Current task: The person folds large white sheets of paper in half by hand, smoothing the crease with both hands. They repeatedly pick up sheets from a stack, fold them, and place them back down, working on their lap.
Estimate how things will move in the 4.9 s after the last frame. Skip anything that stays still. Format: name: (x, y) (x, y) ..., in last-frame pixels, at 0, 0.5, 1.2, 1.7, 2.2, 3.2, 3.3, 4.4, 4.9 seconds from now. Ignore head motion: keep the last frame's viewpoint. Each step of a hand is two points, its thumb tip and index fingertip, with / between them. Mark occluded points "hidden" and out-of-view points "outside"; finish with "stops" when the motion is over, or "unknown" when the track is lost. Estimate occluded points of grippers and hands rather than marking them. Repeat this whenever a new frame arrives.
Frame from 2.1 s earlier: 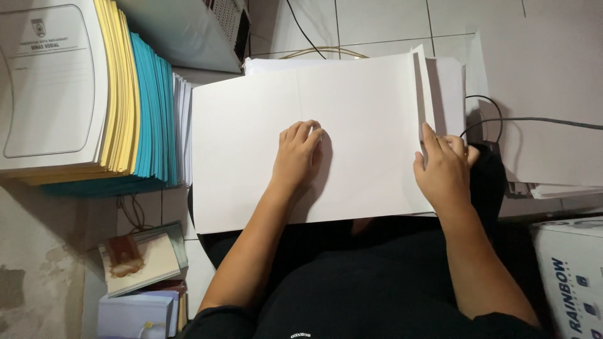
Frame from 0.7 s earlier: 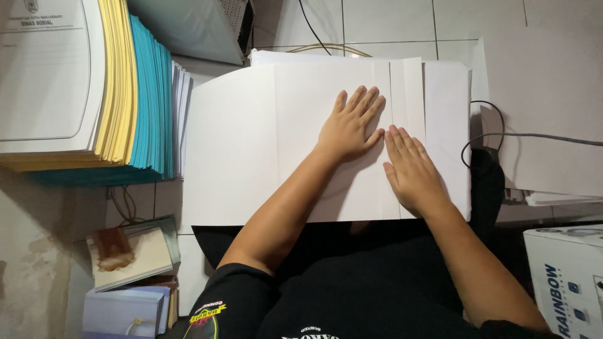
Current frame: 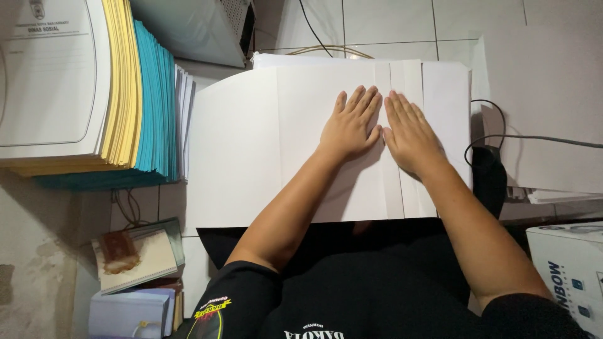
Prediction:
white paper folder sheet: (294, 144) (292, 145) (290, 143) (292, 146) (293, 144) (291, 149) (290, 145) (292, 143) (308, 147)
left hand: (379, 129)/(379, 96) (380, 130)/(379, 96) (380, 127)/(378, 95) (379, 126)/(376, 94) (379, 123)/(376, 92) (390, 116)/(407, 103) (388, 118)/(402, 117) (380, 136)/(393, 110) (384, 121)/(410, 123)
right hand: (383, 128)/(386, 101) (383, 124)/(386, 95) (387, 186)/(390, 155) (382, 98)/(385, 71) (385, 161)/(389, 132) (390, 192)/(396, 161) (390, 188)/(399, 159) (383, 185)/(391, 160) (410, 161)/(396, 155)

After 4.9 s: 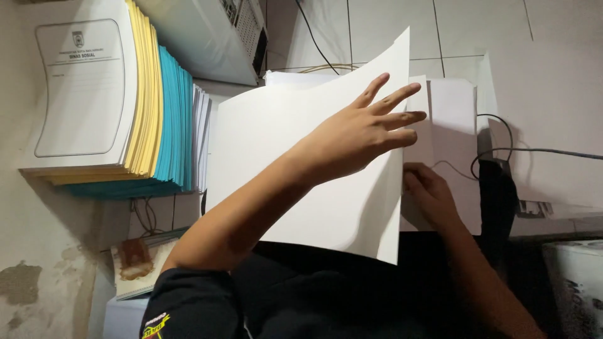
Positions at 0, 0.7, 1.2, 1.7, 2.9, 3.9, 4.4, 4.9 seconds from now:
white paper folder sheet: (311, 160) (340, 121) (315, 130) (379, 174) (316, 165) (321, 161) (324, 162) (322, 166)
left hand: (383, 136)/(407, 139) (184, 43)/(185, 43) (253, 12)/(242, 25) (365, 131)/(373, 144) (346, 101)/(342, 84) (341, 105)/(338, 83) (370, 150)/(373, 126) (366, 90)/(355, 65)
right hand: (413, 175)/(400, 169) (396, 186)/(384, 173) (369, 223)/(362, 200) (422, 196)/(462, 170) (381, 187)/(378, 164) (350, 119)/(353, 94) (377, 183)/(379, 154) (379, 185)/(382, 155)

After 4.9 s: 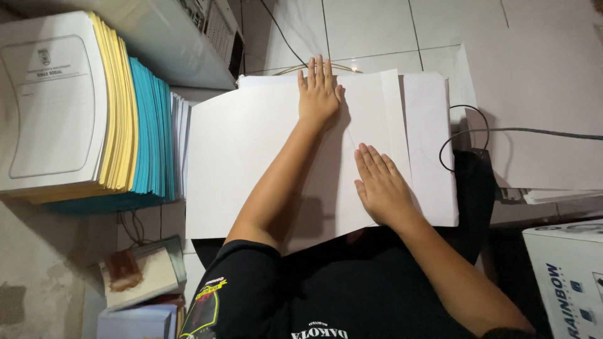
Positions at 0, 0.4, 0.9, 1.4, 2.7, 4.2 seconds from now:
white paper folder sheet: (301, 168) (303, 160) (303, 160) (301, 163) (45, 137) (50, 106)
white paper folder sheet: (379, 118) (379, 118) (379, 118) (379, 118) (379, 118) (320, 154)
left hand: (340, 89)/(328, 65) (254, 148)/(238, 130) (257, 119)/(239, 103) (322, 231)/(316, 190) (49, 178)/(43, 173) (204, 181)/(200, 181)
right hand: (357, 183)/(357, 153) (353, 182)/(356, 153) (326, 126)/(330, 101) (334, 149)/(339, 122) (208, 170)/(210, 138) (433, 153)/(443, 138)

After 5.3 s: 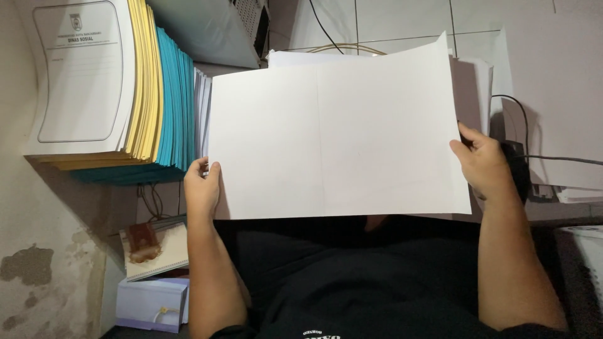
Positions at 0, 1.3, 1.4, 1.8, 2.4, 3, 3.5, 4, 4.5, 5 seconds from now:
white paper folder sheet: (334, 139) (310, 141) (312, 140) (308, 141) (312, 141) (309, 144) (309, 137) (311, 138) (311, 140) (308, 142)
left hand: (213, 162)/(206, 157) (401, 121)/(400, 90) (399, 118)/(400, 89) (399, 115)/(398, 85) (399, 114)/(397, 83) (401, 118)/(396, 86) (412, 107)/(406, 77) (406, 104)/(407, 76) (401, 110)/(401, 83) (399, 111)/(399, 81)
right hand: (454, 142)/(450, 123) (404, 125)/(407, 98) (403, 118)/(407, 91) (408, 158)/(410, 129) (412, 150)/(411, 122) (402, 83)/(402, 60) (411, 181)/(414, 150) (412, 153)/(415, 124) (407, 120)/(410, 95) (415, 194)/(428, 171)

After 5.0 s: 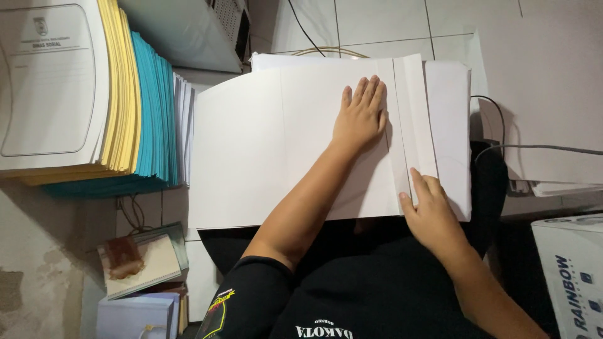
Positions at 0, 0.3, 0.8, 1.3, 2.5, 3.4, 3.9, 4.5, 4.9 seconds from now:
white paper folder sheet: (294, 146) (298, 145) (335, 138) (287, 132) (315, 143) (323, 143) (315, 143) (323, 137) (321, 141)
left hand: (383, 113)/(382, 84) (387, 111)/(386, 88) (421, 121)/(414, 130) (250, 131)/(231, 101) (277, 160)/(269, 134) (342, 84)/(336, 60) (339, 80)/(333, 58) (333, 77)/(327, 54) (285, 125)/(271, 102)
right hand: (402, 195)/(414, 171) (394, 178)/(395, 162) (452, 170)/(439, 134) (327, 193)/(314, 166) (350, 170)/(353, 141) (348, 84)/(347, 58) (371, 186)/(375, 153) (348, 103)/(351, 73) (350, 125)/(360, 97)

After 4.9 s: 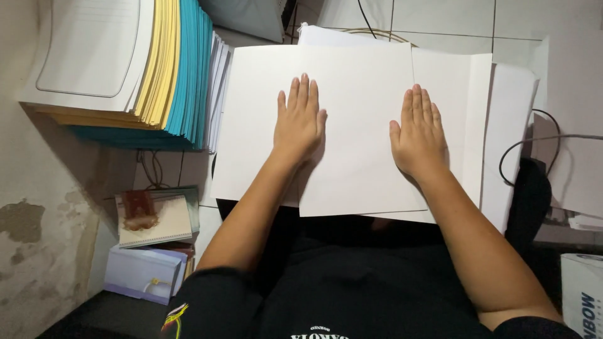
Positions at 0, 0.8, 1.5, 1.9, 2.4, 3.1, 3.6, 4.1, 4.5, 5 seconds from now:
white paper folder sheet: (358, 132) (361, 130) (352, 133) (355, 132) (358, 134) (358, 134) (355, 133) (357, 133) (352, 134) (334, 135)
left hand: (324, 109)/(314, 81) (353, 79)/(346, 49) (402, 95)/(402, 63) (400, 59)/(396, 31) (397, 55)/(391, 33) (385, 60)/(395, 42) (384, 57)/(386, 41) (402, 221)/(426, 183) (394, 231)/(415, 198) (300, 200)/(315, 191)
right hand: (393, 121)/(410, 92) (383, 91)/(400, 59) (400, 183)/(417, 150) (402, 174)/(415, 138) (405, 134)/(414, 101) (402, 109)/(408, 76) (403, 155)/(421, 122) (448, 158)/(437, 138) (467, 160)/(444, 147) (413, 156)/(418, 142)

